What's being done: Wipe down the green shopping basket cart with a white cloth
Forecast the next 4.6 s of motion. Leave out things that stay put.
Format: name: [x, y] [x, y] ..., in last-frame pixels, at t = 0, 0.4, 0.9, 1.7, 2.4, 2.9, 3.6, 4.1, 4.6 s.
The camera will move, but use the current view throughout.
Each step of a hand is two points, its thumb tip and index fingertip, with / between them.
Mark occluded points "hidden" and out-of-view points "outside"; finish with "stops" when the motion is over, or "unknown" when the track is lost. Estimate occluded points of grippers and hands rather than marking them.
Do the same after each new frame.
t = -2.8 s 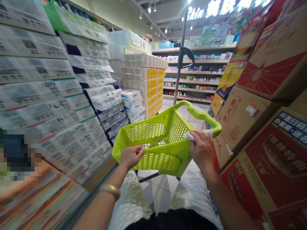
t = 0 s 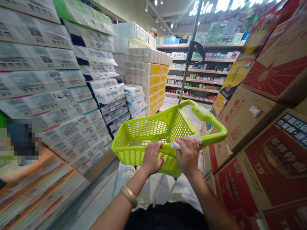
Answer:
green shopping basket cart: [162, 141] [162, 140] [162, 140] [162, 141] [163, 139] [169, 135] [169, 126] [167, 124] [164, 124]
white cloth: [178, 144] [192, 139] [183, 142] [193, 138] [215, 131] [216, 130] [186, 139] [185, 122] [164, 113]
left hand: [161, 157]/[164, 145] [161, 157]/[164, 145] [161, 157]/[164, 145] [161, 158]/[164, 146] [161, 156]/[165, 144] [161, 149]/[165, 138] [165, 141]/[167, 127] [160, 129]/[162, 124] [160, 116]/[156, 122]
right hand: [178, 146]/[175, 142] [192, 142]/[189, 136] [184, 144]/[181, 139] [192, 140]/[190, 136] [214, 132]/[212, 130] [217, 131]/[215, 131] [188, 141]/[183, 136] [186, 125]/[180, 121] [166, 115]/[161, 114]

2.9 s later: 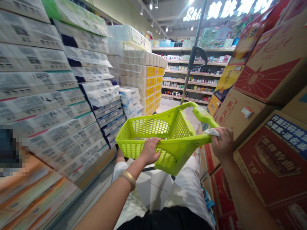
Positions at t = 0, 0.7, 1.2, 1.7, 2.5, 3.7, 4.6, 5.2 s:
green shopping basket cart: [166, 138] [166, 129] [164, 127] [160, 127] [154, 130] [151, 135] stops
white cloth: [212, 132] [183, 141] [182, 124] [160, 116] [155, 113] [173, 123] [154, 136] [157, 121]
left hand: [158, 152]/[162, 141] [162, 144]/[163, 130] [157, 132]/[159, 127] [157, 119]/[153, 125] [148, 122]/[144, 132] [145, 129]/[142, 134] unknown
right hand: [213, 133]/[211, 132] [185, 144]/[180, 139] [183, 127]/[177, 123] [163, 118]/[158, 117] [154, 114]/[157, 117] [173, 125]/[170, 123] [157, 140]/[151, 133] [158, 123]/[157, 126]

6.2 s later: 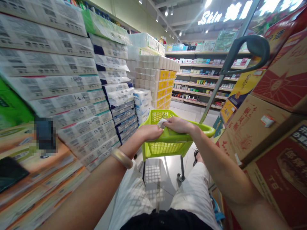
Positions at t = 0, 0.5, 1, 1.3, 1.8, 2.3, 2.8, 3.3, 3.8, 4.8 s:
white cloth: [163, 123] [166, 121] [179, 122] [178, 128] [171, 132] [174, 132] [203, 128] [196, 134] [201, 130] [193, 105]
left hand: [162, 129]/[158, 133] [163, 129]/[157, 133] [162, 129]/[158, 133] [160, 129]/[157, 134] [160, 128]/[158, 133] [161, 128]/[158, 134] [161, 127]/[155, 133] [145, 119]/[145, 122] [159, 119]/[161, 118] [166, 132]/[161, 137]
right hand: [163, 124]/[164, 129] [166, 123]/[166, 128] [179, 124]/[179, 128] [181, 131]/[176, 127] [173, 136]/[168, 129] [176, 136]/[171, 130] [203, 129]/[200, 130] [196, 138]/[189, 134] [204, 129]/[196, 126] [192, 111]/[190, 103]

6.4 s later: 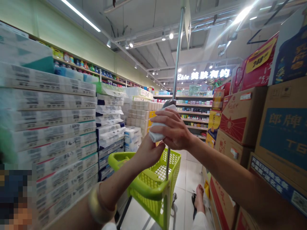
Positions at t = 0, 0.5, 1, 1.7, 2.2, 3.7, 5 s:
white cloth: [157, 133] [172, 117] [174, 129] [167, 170] [162, 174] [144, 183] [153, 184]
left hand: [164, 141]/[167, 133] [164, 142]/[168, 122] [163, 144]/[166, 123] [165, 185]/[164, 174] [153, 187]/[155, 181] [146, 184]/[144, 187] [143, 201]/[148, 182]
right hand: [159, 137]/[149, 136] [173, 120]/[169, 110] [176, 128]/[171, 124] [168, 170]/[164, 172] [164, 178]/[158, 176] [145, 187]/[143, 185] [158, 191]/[153, 183]

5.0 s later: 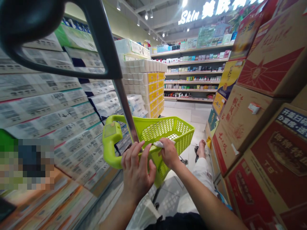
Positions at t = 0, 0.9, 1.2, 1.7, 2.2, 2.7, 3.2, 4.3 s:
white cloth: [158, 144] [153, 150] [161, 151] [161, 154] [152, 156] [151, 158] [166, 151] [168, 148]
right hand: [163, 149]/[157, 143] [154, 153]/[152, 149] [163, 152]/[159, 148] [164, 154]/[160, 151] [152, 158]/[150, 155] [153, 162]/[148, 157] [167, 151]/[163, 149] [170, 150]/[167, 145]

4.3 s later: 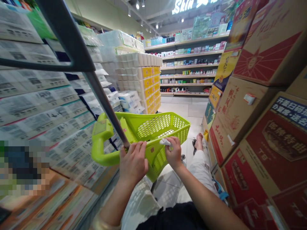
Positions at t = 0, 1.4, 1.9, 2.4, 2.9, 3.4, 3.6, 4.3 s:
green shopping basket cart: [150, 135] [152, 133] [160, 130] [157, 129] [158, 130] stops
white cloth: [166, 142] [153, 137] [156, 133] [153, 132] [160, 132] [156, 135] [161, 134] [152, 135]
left hand: [142, 157]/[147, 142] [144, 151]/[149, 138] [149, 142]/[152, 134] [151, 139]/[147, 136] [154, 138]/[148, 137] [149, 136]/[147, 137] stops
right hand: [167, 144]/[164, 140] [156, 139]/[153, 140] [160, 136]/[156, 136] [155, 134]/[152, 135] [162, 135]/[158, 134] [161, 137]/[155, 134] [163, 136]/[158, 133] [155, 137]/[151, 134]

